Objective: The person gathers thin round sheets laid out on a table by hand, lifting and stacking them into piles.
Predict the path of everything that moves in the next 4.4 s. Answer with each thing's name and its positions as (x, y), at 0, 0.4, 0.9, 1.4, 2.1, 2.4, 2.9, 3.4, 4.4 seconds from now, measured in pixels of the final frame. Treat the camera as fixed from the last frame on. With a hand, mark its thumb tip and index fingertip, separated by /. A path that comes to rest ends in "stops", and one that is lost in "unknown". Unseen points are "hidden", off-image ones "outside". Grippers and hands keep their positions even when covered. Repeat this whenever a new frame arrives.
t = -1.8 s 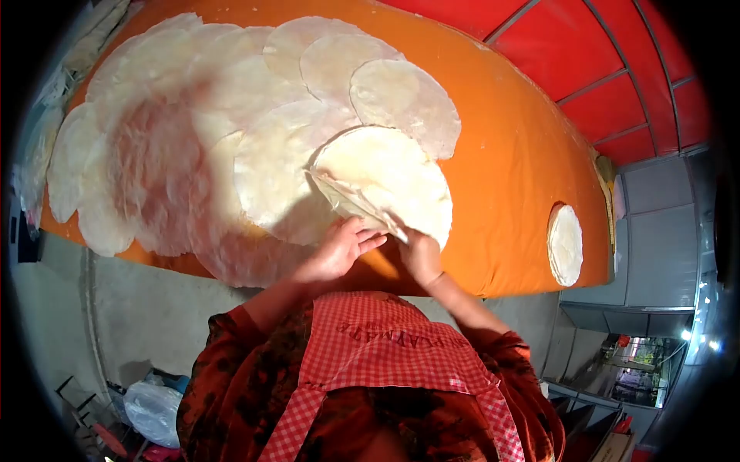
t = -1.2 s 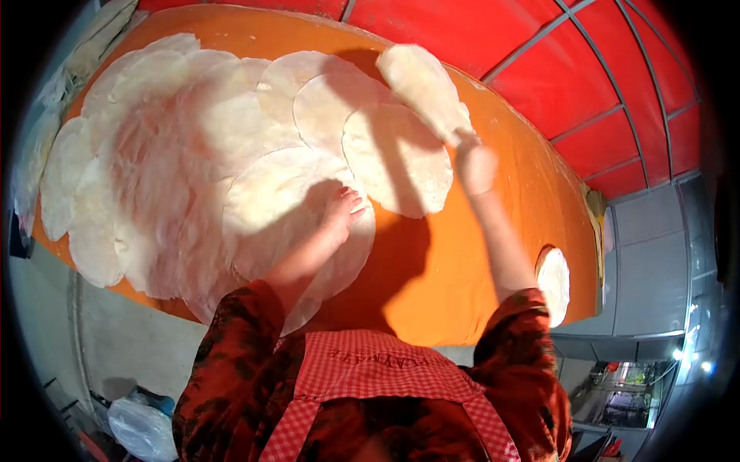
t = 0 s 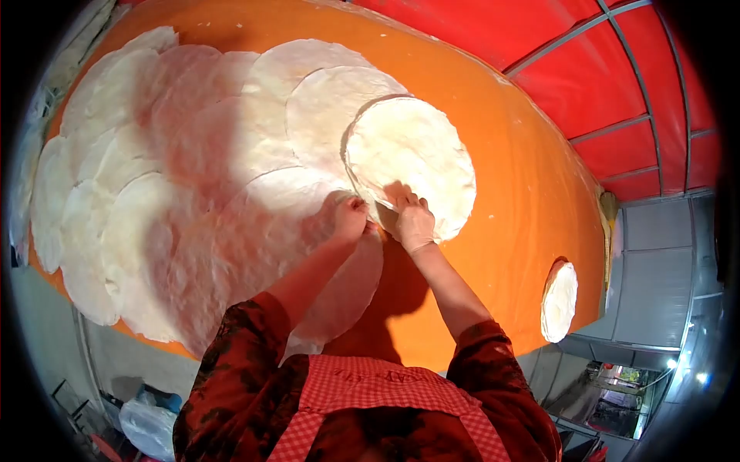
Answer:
thick stack of round sheets: (410, 165) (410, 167) (411, 168) (423, 143) (356, 121) (353, 122) (351, 103) (304, 255) (284, 284)
left hand: (367, 203)/(368, 206) (369, 202)/(368, 208) (369, 204)/(371, 208) (351, 189)/(343, 178) (314, 174)/(310, 171) (317, 171)/(316, 166) (321, 198)/(317, 184) (247, 355)/(236, 343) (257, 347)/(259, 338)
right hand: (401, 213)/(401, 206) (423, 193)/(421, 179) (390, 216)/(395, 202) (463, 155)/(461, 156) (376, 179)/(370, 156) (363, 190)/(362, 164) (395, 144)/(387, 136) (337, 307)/(324, 298) (318, 339)/(308, 321)

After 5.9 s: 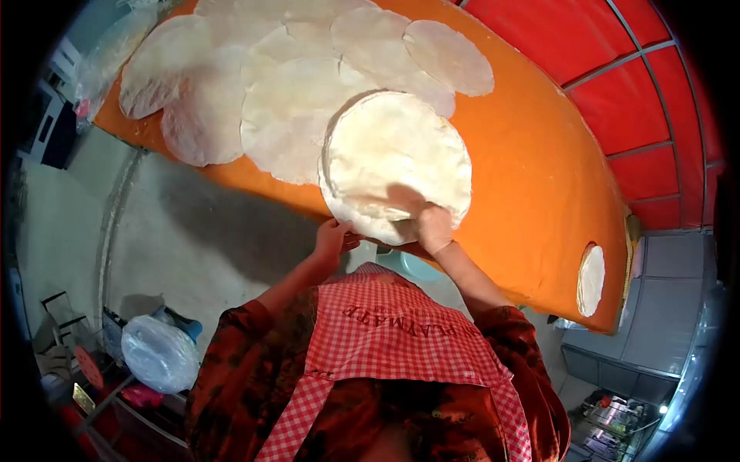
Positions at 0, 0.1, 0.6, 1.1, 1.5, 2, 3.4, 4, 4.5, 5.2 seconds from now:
thick stack of round sheets: (398, 164) (396, 161) (392, 164) (400, 155) (455, 123) (452, 188) (499, 194) (478, 189) stops
left hand: (352, 224)/(355, 223) (351, 223)/(355, 223) (354, 222)/(361, 220) (359, 203)/(367, 198) (370, 162)/(375, 152) (403, 188)/(402, 178) (459, 195)/(456, 185) (442, 179)/(434, 169) stops
right hand: (407, 223)/(409, 205) (404, 220)/(407, 200) (390, 237)/(394, 212) (405, 212)/(404, 193) (544, 133)/(541, 124) (496, 217)/(493, 215) (531, 224)/(523, 218) (515, 216)/(511, 220) (523, 220)/(518, 216) (514, 224)/(520, 225)

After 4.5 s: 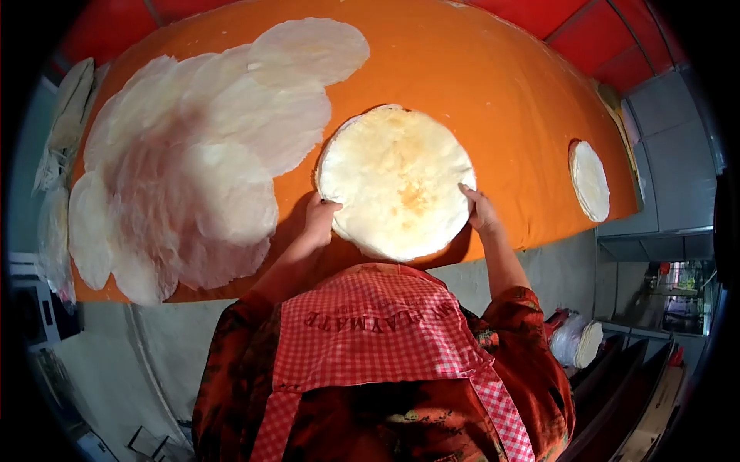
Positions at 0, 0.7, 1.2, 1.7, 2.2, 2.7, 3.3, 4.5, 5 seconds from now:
left hand: (341, 204)/(337, 191) (341, 203)/(338, 191) (336, 201)/(340, 194) (337, 216)/(335, 195) (339, 220)/(335, 196) (339, 215)/(333, 196) (338, 207)/(335, 195) (312, 237)/(312, 233) (309, 235)/(308, 229)
right hand: (464, 185)/(458, 181) (459, 191)/(468, 187) (383, 252)/(382, 223) (383, 241)/(382, 218) (375, 247)/(374, 220) (371, 233)/(369, 217) (372, 251)/(373, 226) (315, 103)/(320, 84) (297, 63)/(289, 57)

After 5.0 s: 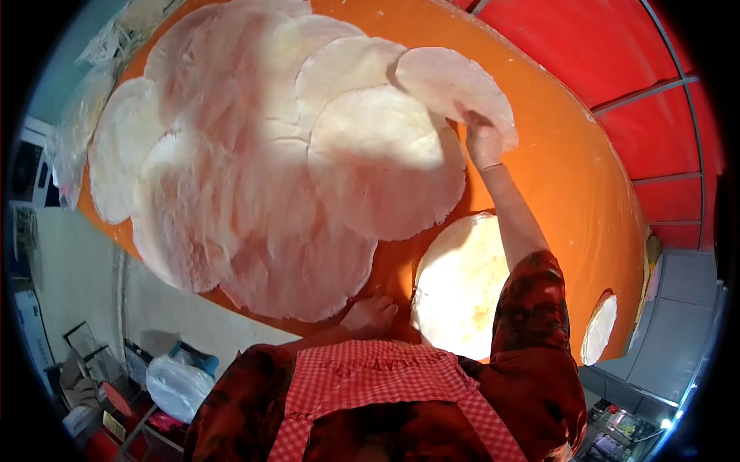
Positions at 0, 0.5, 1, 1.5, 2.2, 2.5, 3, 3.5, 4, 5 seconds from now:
thin round sheets: (456, 95) (387, 153) (387, 153) (389, 156) (339, 147) (296, 222) (294, 227) (328, 197) (411, 411) (455, 239)
left hand: (391, 317)/(393, 311) (390, 319)/(390, 315) (355, 336)/(356, 333) (284, 352)/(282, 352) (228, 293)/(227, 286) (224, 292)/(228, 291) (222, 298)/(229, 296) (183, 251)/(176, 239) (236, 178)/(232, 165) (230, 295)/(243, 293)
right hand: (465, 128)/(461, 115) (382, 235)/(380, 211) (384, 238)/(382, 214) (388, 244)/(388, 217) (330, 271)/(309, 242) (273, 313)/(270, 303) (267, 316)/(261, 299) (326, 341)/(326, 327) outside (517, 316)/(522, 278)

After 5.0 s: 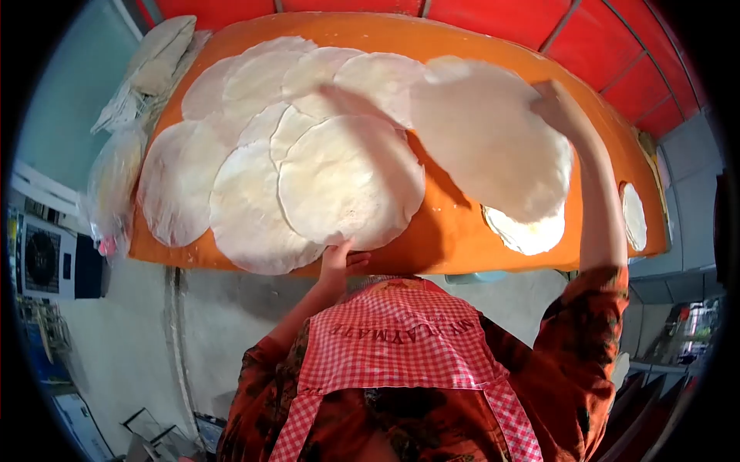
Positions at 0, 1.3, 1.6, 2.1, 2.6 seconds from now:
thin round sheets: (490, 139) (343, 183) (342, 178) (352, 163) (369, 197)
left hand: (348, 238)/(356, 239) (332, 245)/(343, 248) (329, 232)/(336, 235) (311, 221)/(307, 207) (328, 219)/(333, 220)
right hand: (537, 104)/(528, 93) (346, 251)/(342, 228) (346, 229)/(336, 214) (429, 149)/(428, 144) (440, 187)/(436, 190)

